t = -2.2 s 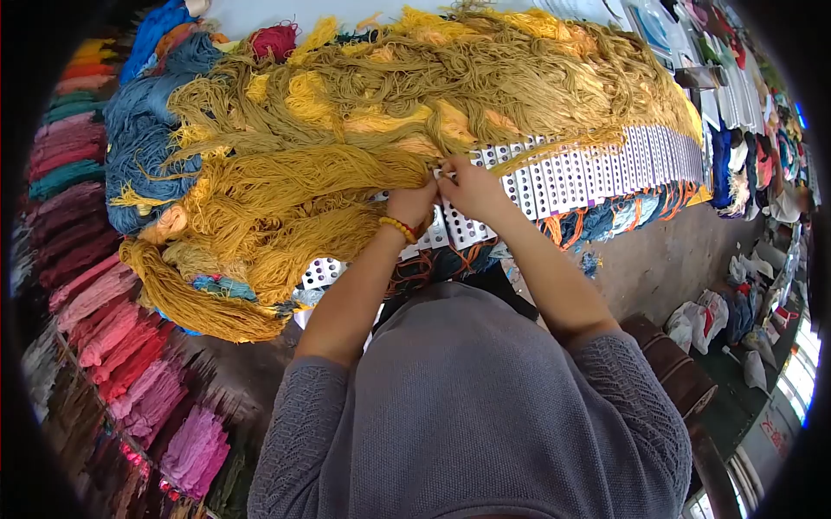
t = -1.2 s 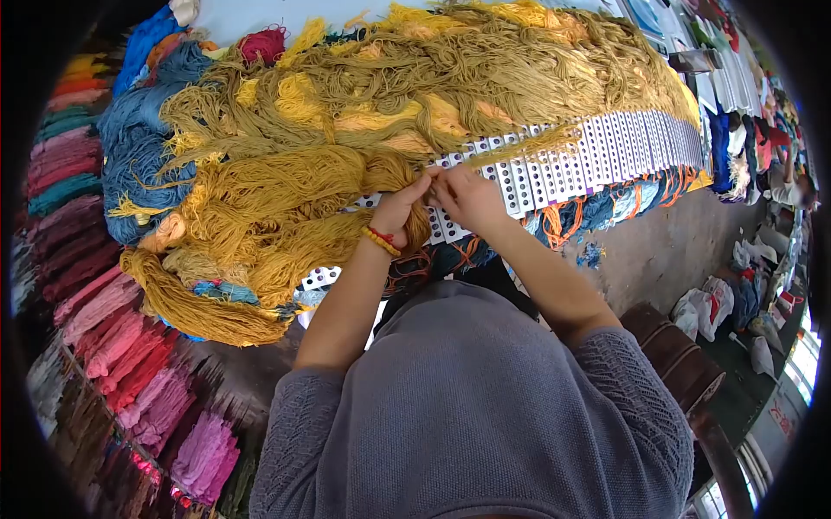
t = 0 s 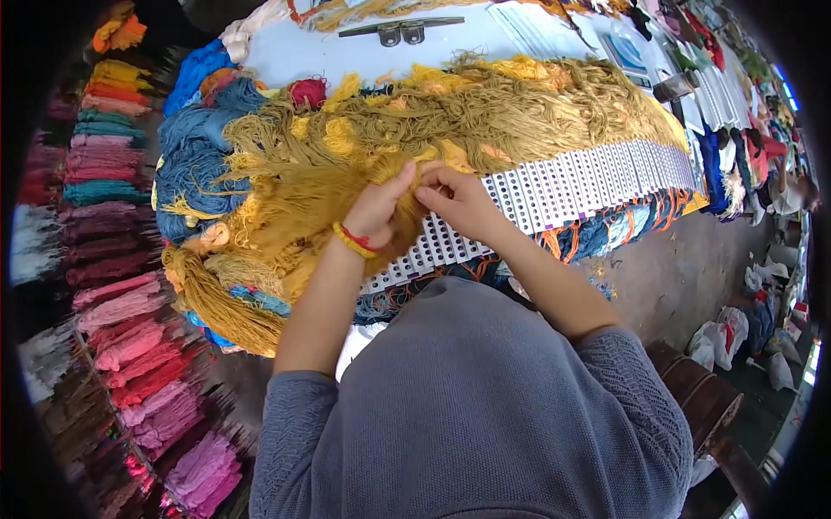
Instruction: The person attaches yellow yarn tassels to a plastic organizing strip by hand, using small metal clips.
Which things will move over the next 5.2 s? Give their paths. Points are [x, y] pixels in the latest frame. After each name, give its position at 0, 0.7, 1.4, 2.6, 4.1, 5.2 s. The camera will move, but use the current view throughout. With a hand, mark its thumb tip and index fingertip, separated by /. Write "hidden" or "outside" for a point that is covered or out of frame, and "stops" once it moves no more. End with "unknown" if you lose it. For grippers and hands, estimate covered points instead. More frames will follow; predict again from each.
large mustard yarn hank: [340, 208] [331, 233] [341, 243] [350, 246] [345, 244] [343, 238]
left hand: [408, 160]/[439, 169] [368, 194]/[397, 184] [395, 221]/[422, 206] [381, 210]/[421, 204] [389, 215]/[419, 207] [374, 208]/[386, 229]
right hand: [423, 193]/[420, 192] [407, 223]/[408, 225] [411, 231]/[408, 232] [420, 235]/[418, 237] [421, 229]/[412, 222] [433, 235]/[437, 235]

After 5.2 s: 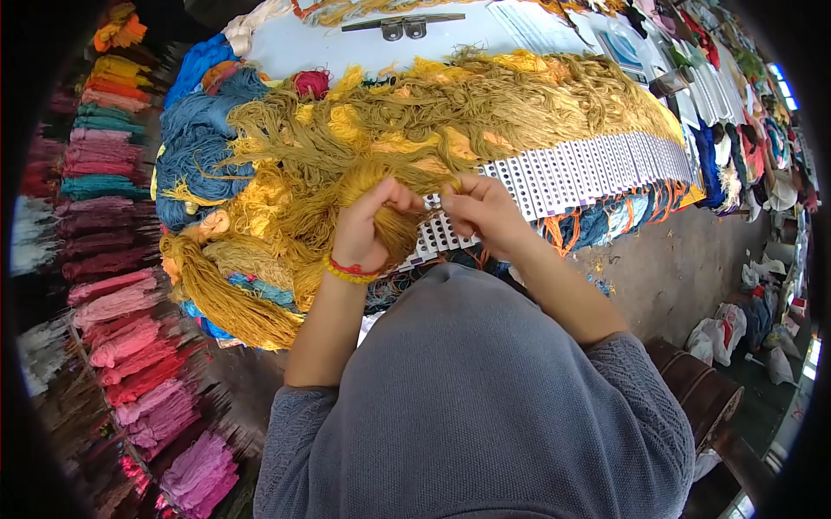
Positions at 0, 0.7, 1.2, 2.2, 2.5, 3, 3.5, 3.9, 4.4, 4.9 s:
large mustard yarn hank: [353, 208] [262, 234] [304, 160] [365, 199] [359, 201] [364, 196] [356, 200] [314, 207] [161, 232] [259, 178]
thin bunch of mustard yarn strands: [448, 183] [514, 166] [591, 134] [540, 151] [535, 160] [531, 161] [503, 163] [395, 198] [295, 202] hidden
left hand: [385, 178]/[396, 199] [171, 222]/[176, 222] [357, 134]/[364, 143] [459, 182]/[461, 184] [445, 191]/[444, 201] [449, 185]/[449, 190] [427, 186]/[435, 190] [281, 206]/[287, 211] [67, 198]/[70, 202] [223, 152]/[265, 147]
right hand: [444, 204]/[448, 205] [617, 143]/[615, 145] [550, 141]/[548, 141] [464, 183]/[470, 180] [472, 188]/[476, 178] [474, 187]/[478, 179] [459, 194]/[464, 174] [458, 197]/[462, 178] [352, 217]/[337, 202] [374, 138]/[376, 134]

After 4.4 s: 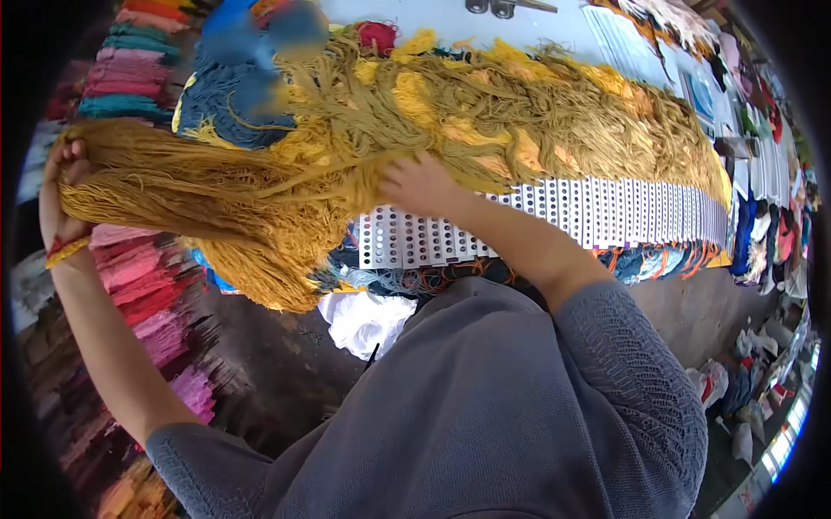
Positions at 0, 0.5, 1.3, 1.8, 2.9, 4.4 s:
large mustard yarn hank: [175, 188] [311, 158] [557, 211] [548, 245] [460, 247] [461, 237]
left hand: [66, 148]/[69, 153] [268, 116]/[325, 119] [612, 189]/[626, 201] [614, 236]/[611, 212] [521, 217]/[556, 229] [530, 231]/[545, 202]
right hand: [398, 202]/[385, 182] [459, 137]/[459, 130] [627, 219]/[617, 219] [618, 239]/[606, 244] [640, 242]/[620, 245] [534, 250]/[531, 246]

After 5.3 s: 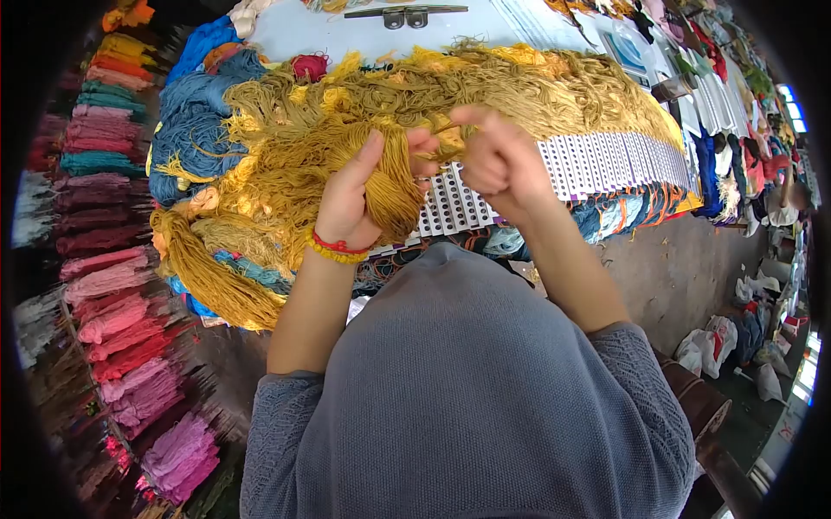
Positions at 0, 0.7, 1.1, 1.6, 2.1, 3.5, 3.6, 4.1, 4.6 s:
large mustard yarn hank: [344, 171] [343, 170] [345, 167] [347, 164] [348, 166] [232, 215] [219, 192] [371, 179] [366, 179]
thin bunch of mustard yarn strands: [448, 130] [455, 158] [462, 149] [458, 149] [462, 154] [647, 149] [647, 146] [545, 139] [537, 140]
left hand: [371, 132]/[425, 135] [410, 153]/[412, 129] [414, 155]/[416, 125] [409, 149]/[412, 122] [417, 152]/[415, 120] [134, 180]/[143, 179] [170, 145]/[178, 146] [454, 167]/[456, 174] [457, 166]/[460, 166]
right hand: [489, 119]/[452, 115] [424, 171]/[423, 174] [434, 161]/[436, 160] [429, 162]/[432, 163] [434, 167]/[432, 165] [730, 137]/[722, 133] [698, 118]/[690, 115] [466, 163]/[468, 162] [461, 172]/[471, 163]

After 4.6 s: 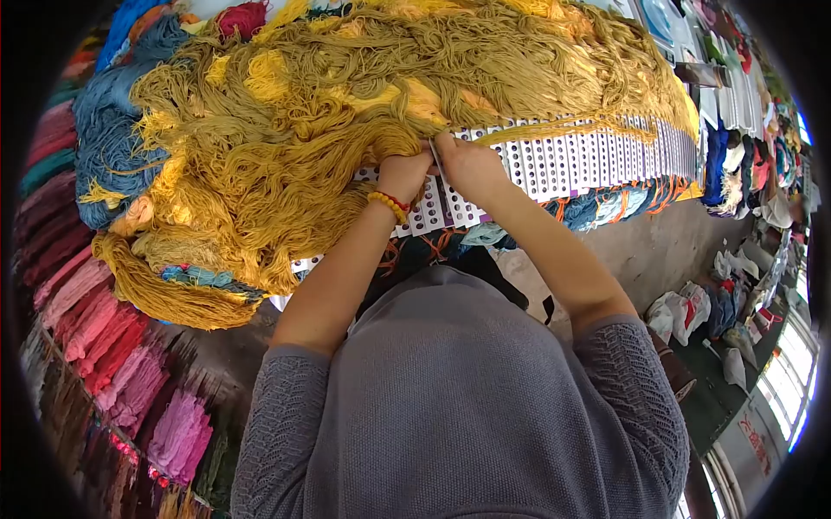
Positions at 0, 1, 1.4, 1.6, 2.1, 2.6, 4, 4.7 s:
large mustard yarn hank: [312, 175] [320, 178] [321, 176] [311, 183] [202, 209] [289, 259] [269, 281] [277, 282]
thin bunch of mustard yarn strands: [545, 130] [534, 138] [526, 138] [503, 134] [336, 160] hidden hidden hidden
thin bunch of mustard yarn strands: hidden hidden hidden hidden hidden hidden [394, 254] [440, 255]
left hand: [432, 154]/[436, 151] [422, 155]/[416, 154] [427, 156]/[440, 151] [388, 157]/[394, 163] [141, 203]/[149, 206] [365, 159]/[441, 156] [374, 268]/[366, 182] [330, 238]/[417, 211]
right hand: [437, 162]/[450, 151] [452, 158]/[458, 145] [441, 167]/[446, 154] [433, 168]/[443, 147] [434, 168]/[442, 147] [420, 189]/[411, 184] [415, 264]/[410, 263] [397, 270]/[387, 253]

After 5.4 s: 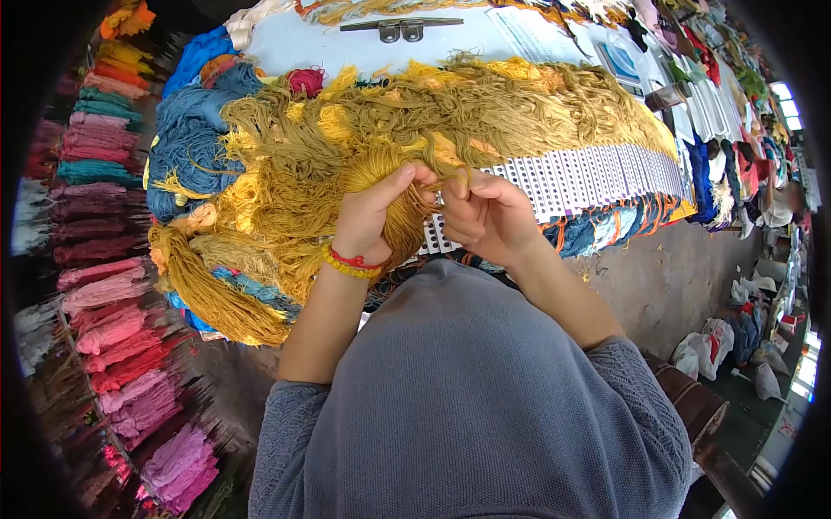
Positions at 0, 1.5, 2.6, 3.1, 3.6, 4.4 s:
large mustard yarn hank: [357, 195] [357, 191] [240, 231] [355, 184] [370, 201] [372, 202]
thin bunch of mustard yarn strands: [460, 186] [447, 181] [584, 165] [560, 149] [552, 155] [546, 159]
left hand: [404, 167]/[424, 173] [412, 175]/[421, 155] [142, 194]/[149, 192] [432, 172]/[440, 179] [465, 184]/[466, 190] [453, 192]/[451, 199]
right hand: [471, 182]/[454, 190] [439, 197]/[432, 196] [688, 158]/[682, 156] [490, 170]/[490, 171] [472, 189]/[479, 182] [480, 186]/[485, 179]

